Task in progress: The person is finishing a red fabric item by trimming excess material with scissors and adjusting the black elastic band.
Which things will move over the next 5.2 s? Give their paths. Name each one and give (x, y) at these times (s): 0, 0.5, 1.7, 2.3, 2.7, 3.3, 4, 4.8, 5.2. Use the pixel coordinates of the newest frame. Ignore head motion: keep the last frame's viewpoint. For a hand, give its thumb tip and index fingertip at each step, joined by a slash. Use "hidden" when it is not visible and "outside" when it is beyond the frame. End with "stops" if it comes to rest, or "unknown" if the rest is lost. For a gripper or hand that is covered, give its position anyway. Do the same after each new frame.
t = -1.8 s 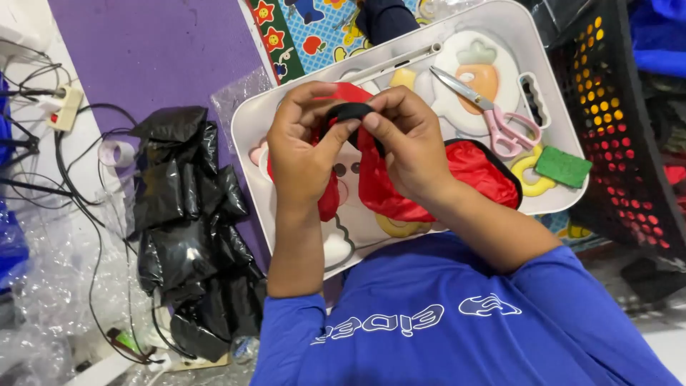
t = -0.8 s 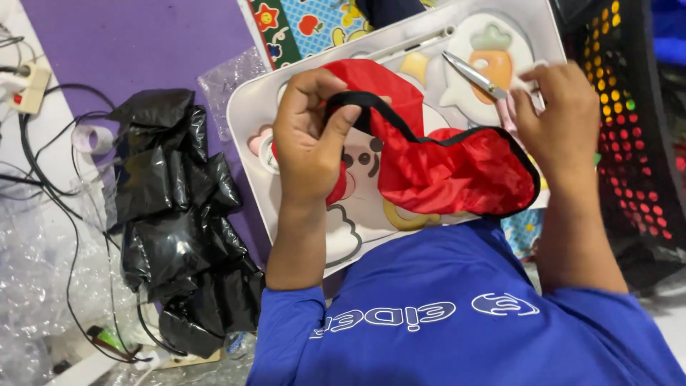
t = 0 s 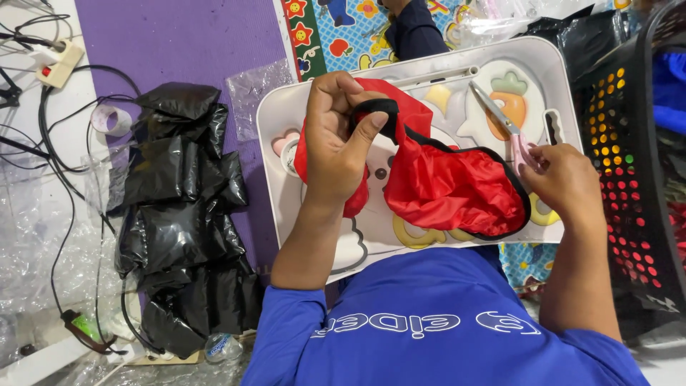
red fabric cover with black elastic: (416, 163) (418, 164) (424, 170) (421, 171) (418, 170) (441, 176) (439, 170) (428, 151) (429, 150)
pink-handled scissors: (512, 132) (545, 114) (465, 152) (472, 153) (486, 143) (492, 89) (482, 74) (484, 142) (479, 146)
left hand: (382, 112)/(359, 93) (393, 113)/(369, 93) (408, 126)/(386, 95) (409, 131)/(385, 99) (411, 127)/(390, 95) (427, 133)/(429, 112) (418, 115)/(422, 113) (388, 104)/(397, 101) (396, 104)/(406, 102)
right hand: (523, 166)/(532, 160) (532, 185)/(524, 164) (480, 195)/(481, 172) (499, 197)/(498, 171) (479, 186)/(503, 167) (447, 134)/(475, 115) (440, 118)/(461, 110) (505, 190)/(505, 164) (517, 184)/(515, 164)

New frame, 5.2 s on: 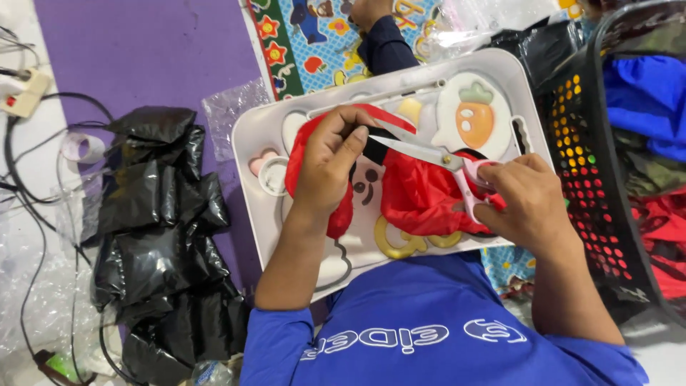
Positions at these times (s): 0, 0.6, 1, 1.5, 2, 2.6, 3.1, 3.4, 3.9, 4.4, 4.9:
red fabric cover with black elastic: (399, 172) (394, 170) (393, 169) (394, 170) (386, 174) (342, 141) (360, 157) (352, 155) (344, 143) (340, 136) (352, 131)
pink-handled scissors: (450, 161) (450, 162) (454, 162) (470, 157) (453, 162) (526, 148) (493, 146) (499, 147) (492, 145) stops
left hand: (364, 129)/(373, 127) (362, 129)/(367, 126) (365, 130)/(369, 126) (364, 132)/(369, 129) (367, 134)/(368, 132) (327, 146)/(321, 149) (327, 139)/(341, 142) (326, 144)/(325, 161) (327, 136)/(324, 161) (320, 123)/(311, 148) (343, 127)/(338, 138)
right hand: (489, 195)/(484, 176) (475, 182)/(487, 176) (496, 180)/(492, 178) (498, 190)/(497, 176) (473, 179)/(486, 180) (513, 166)/(531, 161) (500, 175)/(511, 181) (500, 189)/(514, 185) (445, 137)/(459, 130) (388, 134)/(391, 135) (373, 144)/(396, 133)

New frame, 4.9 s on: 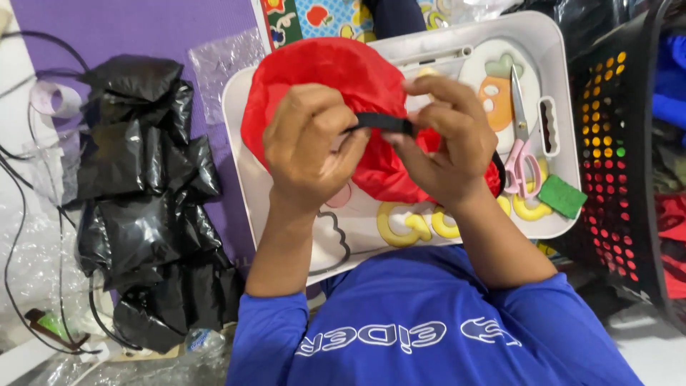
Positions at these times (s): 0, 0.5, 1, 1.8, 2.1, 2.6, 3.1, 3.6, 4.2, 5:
red fabric cover with black elastic: (364, 113) (385, 96) (404, 103) (395, 111) (400, 109) (402, 112) (392, 113) (394, 110) (397, 108) (375, 125)
left hand: (353, 108)/(347, 123) (391, 127)/(387, 118) (391, 106)/(391, 106) (399, 117)/(393, 100) (398, 114)/(389, 98) (398, 115)/(365, 92) (397, 123)/(373, 97) (400, 127)/(370, 108) (401, 124)/(370, 109) (362, 112)/(330, 90)
right hand: (388, 129)/(418, 118) (411, 105)/(433, 117) (420, 104)/(436, 96) (419, 113)/(422, 111) (423, 104)/(427, 109) (416, 121)/(418, 103) (433, 111)/(425, 113) (441, 119)/(437, 114) (445, 115)/(432, 127) (525, 161)/(533, 155)

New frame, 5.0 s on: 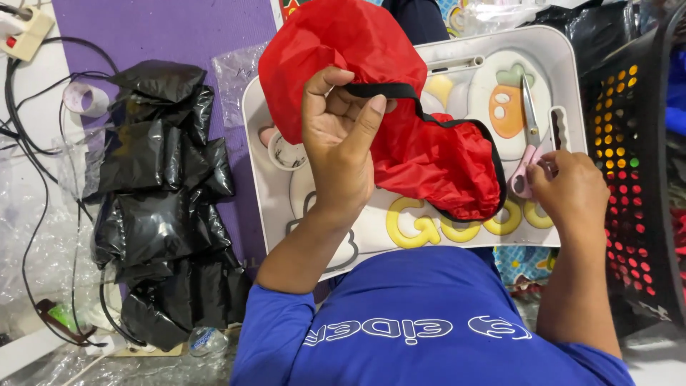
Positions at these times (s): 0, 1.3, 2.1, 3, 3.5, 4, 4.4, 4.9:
red fabric cover with black elastic: (391, 113) (368, 114) (335, 100) (345, 95) (355, 94) (354, 105) (353, 102) (374, 116)
pink-handled scissors: (532, 139) (537, 156) (467, 137) (445, 146) (433, 148) (464, 136) (485, 133) (498, 123)
left hand: (380, 100)/(351, 78) (356, 95)/(328, 86) (363, 90)/(329, 88) (355, 90)/(325, 93) (364, 92)/(332, 95) (343, 80)/(313, 61) (349, 91)/(327, 64) (372, 95)/(368, 57)
right hand: (536, 169)/(544, 164) (500, 189)/(520, 166) (491, 182)/(485, 172) (464, 198)/(461, 181) (446, 198)/(444, 182) (453, 183)/(474, 164) (506, 158)/(517, 163) (494, 149)/(536, 142)

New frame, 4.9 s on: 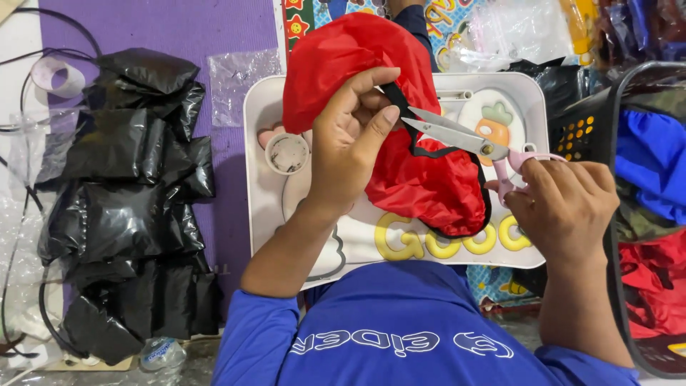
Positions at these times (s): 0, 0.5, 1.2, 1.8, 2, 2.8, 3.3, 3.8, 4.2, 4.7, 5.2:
red fabric cover with black elastic: (394, 129) (397, 137) (390, 131) (394, 135) (394, 135) (397, 130) (391, 133) (390, 131) (389, 135) (394, 136) (408, 124)
pink-handled scissors: (491, 150) (509, 151) (486, 175) (483, 167) (482, 165) (483, 171) (482, 173) (477, 169) (477, 165) (483, 164) (483, 162)
left hand: (395, 110)/(396, 75) (397, 111)/(404, 79) (388, 96)/(393, 74) (395, 102)/(395, 81) (395, 103)/(397, 83) (410, 108)/(392, 77) (391, 99)/(394, 76) (392, 103)/(392, 79) (389, 102)/(388, 80) (395, 107)/(397, 88) (403, 121)/(403, 78)
right hand: (486, 173)/(522, 170) (494, 174)/(532, 189) (510, 213)/(507, 205) (507, 202)/(510, 200) (511, 198)/(510, 196) (501, 209)/(503, 202) (503, 208)/(503, 206) (498, 205)/(502, 199) (503, 201)/(503, 198) (504, 198)/(506, 198) (502, 205)/(498, 205)

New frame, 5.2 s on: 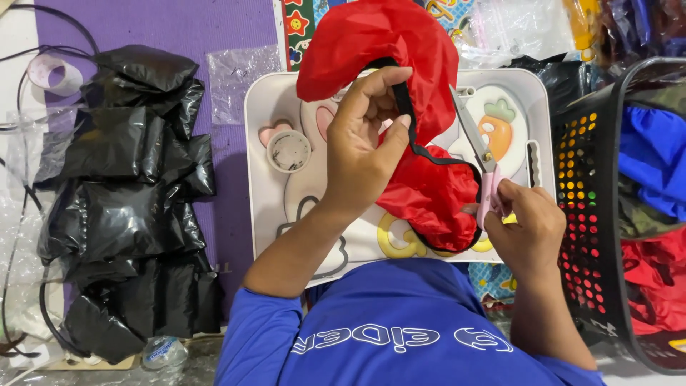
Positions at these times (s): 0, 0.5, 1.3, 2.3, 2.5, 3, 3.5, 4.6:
red fabric cover with black elastic: (413, 123) (397, 145) (398, 147) stops
left hand: (407, 119)/(408, 76) (393, 98)/(408, 83) (397, 102)/(405, 85) (395, 100)/(398, 86) (397, 95)/(396, 87) (399, 98)/(398, 78) stops
right hand: (506, 203)/(502, 204) (482, 196)/(507, 211) (494, 188)/(511, 210) (503, 193)/(508, 199) (500, 188)/(503, 199) (498, 195)/(504, 200) (503, 195)/(508, 200) (496, 196)/(503, 201)

